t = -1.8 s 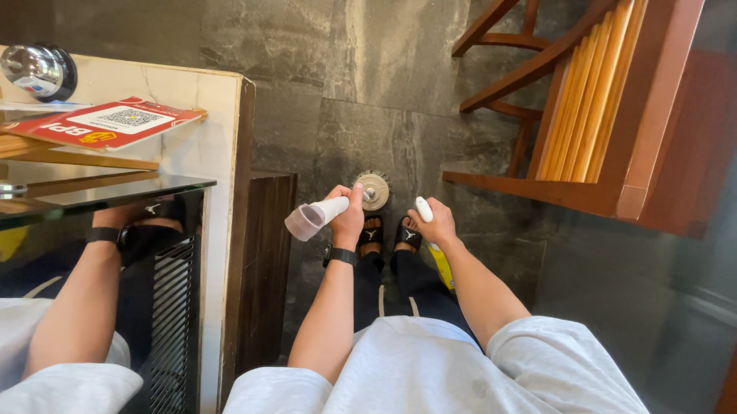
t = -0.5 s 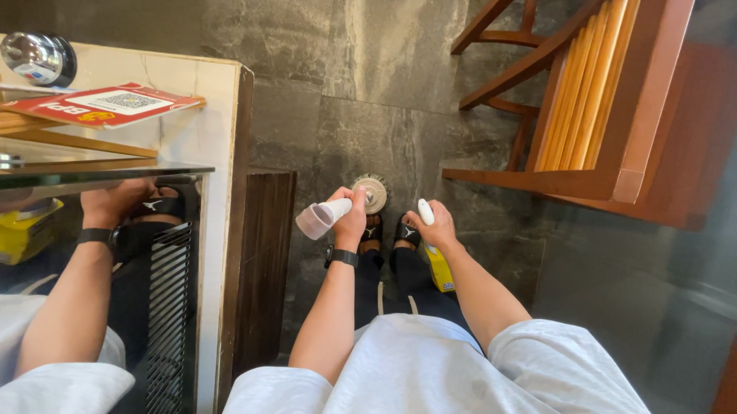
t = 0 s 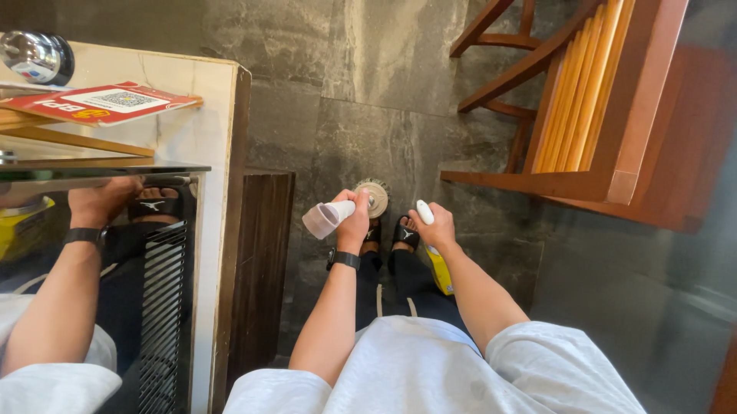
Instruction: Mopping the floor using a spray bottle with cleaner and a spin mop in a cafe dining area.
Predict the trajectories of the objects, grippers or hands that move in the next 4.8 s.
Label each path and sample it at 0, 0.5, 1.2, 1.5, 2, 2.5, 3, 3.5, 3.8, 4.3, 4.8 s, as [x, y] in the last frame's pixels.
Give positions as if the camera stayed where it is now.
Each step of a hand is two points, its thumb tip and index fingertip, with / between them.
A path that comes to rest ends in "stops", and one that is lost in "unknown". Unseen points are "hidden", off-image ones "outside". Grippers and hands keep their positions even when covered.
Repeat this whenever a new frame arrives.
spin mop with white handle and round head: [351, 206] [355, 208] [389, 201] [402, 185] [458, 108] [450, 44] [350, 81] [446, 95] [396, 138] [474, 235] [531, 265]
yellow spray bottle with white trigger: [436, 254] [453, 261] [653, 167] [651, 154] stops
left hand: [365, 188]/[360, 206] [371, 190]/[364, 207] [411, 185]/[399, 201] [423, 170]/[412, 184] [483, 122]/[469, 130] [473, 78]/[465, 80] [379, 106]/[373, 109] [464, 131]/[455, 130] [415, 166]/[410, 167] [484, 240]/[477, 242] [532, 276]/[529, 274]
right hand: [408, 212]/[425, 214] [430, 218]/[444, 220] [715, 143]/outside [691, 169]/outside [506, 100]/[531, 72] [515, 19]/[519, 32] [398, 57]/[404, 63] [449, 83]/[456, 94] [444, 153]/[448, 163] [482, 273]/[489, 283] [547, 293]/[552, 305]

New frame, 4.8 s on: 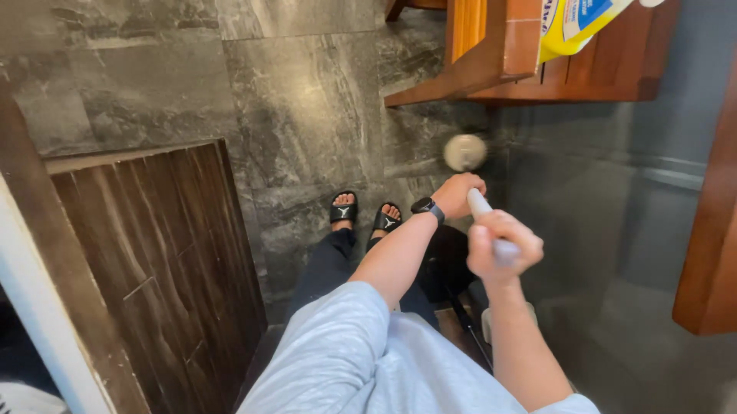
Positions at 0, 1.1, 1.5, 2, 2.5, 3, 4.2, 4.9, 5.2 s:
spin mop with white handle and round head: [472, 189] [453, 211] [441, 213] [331, 209] [266, 289] [263, 313] [277, 339] outside outside
yellow spray bottle with white trigger: [582, 17] [582, 17] [582, 17] [582, 17] [575, 13] [543, 140] [354, 361] [402, 376] [403, 387]
left hand: [483, 198]/[480, 197] [474, 208]/[469, 210] [462, 224]/[459, 220] [351, 211]/[349, 205] [285, 276]/[273, 293] [286, 300]/[273, 312] [295, 331]/[286, 338] [309, 407]/outside outside
right hand: [481, 222]/[489, 234] [427, 248]/[435, 257] [490, 246]/[500, 259] [380, 263]/[399, 232] outside [616, 135]/[647, 133] [352, 403]/[348, 397] [368, 382]/[380, 377] [366, 394]/[380, 386]

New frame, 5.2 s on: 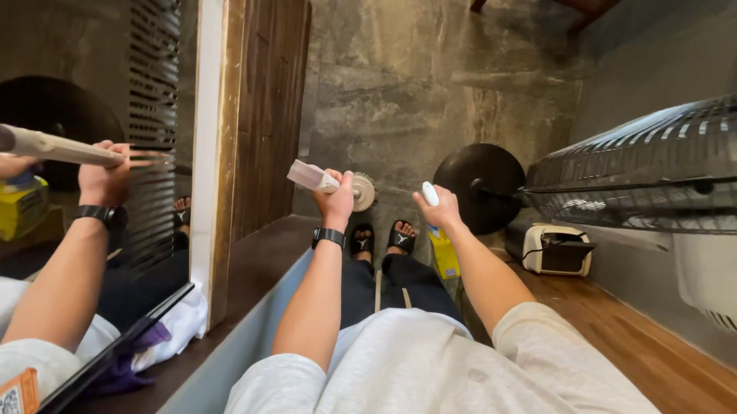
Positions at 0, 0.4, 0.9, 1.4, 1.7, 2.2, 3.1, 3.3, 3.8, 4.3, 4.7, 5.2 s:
spin mop with white handle and round head: [336, 186] [335, 203] [336, 206] [332, 215] [334, 219] [334, 228] [332, 247] [327, 242] [326, 273] [313, 311] [295, 324] [293, 327]
yellow spray bottle with white trigger: [441, 237] [436, 246] [436, 248] [433, 250] [434, 252] [433, 254] [442, 264] [442, 260] [447, 254] [268, 343] [178, 366] [160, 311]
left hand: [349, 171]/[341, 183] [347, 191]/[339, 202] [349, 196]/[342, 208] [345, 203]/[337, 216] [346, 210]/[337, 222] [349, 217]/[340, 229] [346, 235]/[340, 240] [341, 232]/[332, 236] [339, 258]/[334, 271] [325, 300]/[322, 301] [313, 318]/[308, 325] [307, 319]/[302, 323]
right hand: [413, 194]/[427, 197] [405, 203]/[422, 207] [405, 208]/[421, 210] [402, 211]/[419, 212] [403, 214]/[418, 212] [410, 214]/[422, 216] [405, 232]/[421, 232] [406, 229]/[424, 230] [401, 237]/[415, 230] outside outside [41, 405]/[3, 386]

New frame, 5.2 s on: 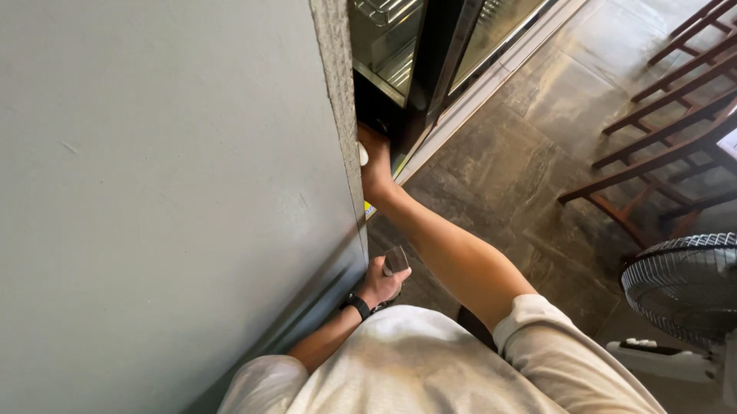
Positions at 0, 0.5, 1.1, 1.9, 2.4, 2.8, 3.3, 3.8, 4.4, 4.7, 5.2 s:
spin mop with white handle and round head: [393, 270] [401, 269] [523, 240] [526, 181] [547, 204] [487, 210] [507, 278] [449, 293] [488, 373] [434, 369] outside
yellow spray bottle with white trigger: [366, 178] [356, 194] stops
left hand: [409, 270]/[400, 273] [421, 263]/[416, 260] [523, 265]/[514, 262] [517, 218]/[518, 213] [539, 239]/[534, 235] [481, 244]/[481, 238] [505, 302]/[500, 297] [447, 319]/[448, 313] [483, 382]/[481, 383] [432, 387]/[436, 385] outside
right hand: [331, 155]/[336, 129] [423, 225]/[400, 205] [547, 245]/[554, 255] [579, 198]/[578, 202] [572, 188]/[574, 194] [544, 228]/[542, 233] [526, 287]/[532, 296] [498, 333]/[498, 341] [506, 388]/[508, 400] outside outside

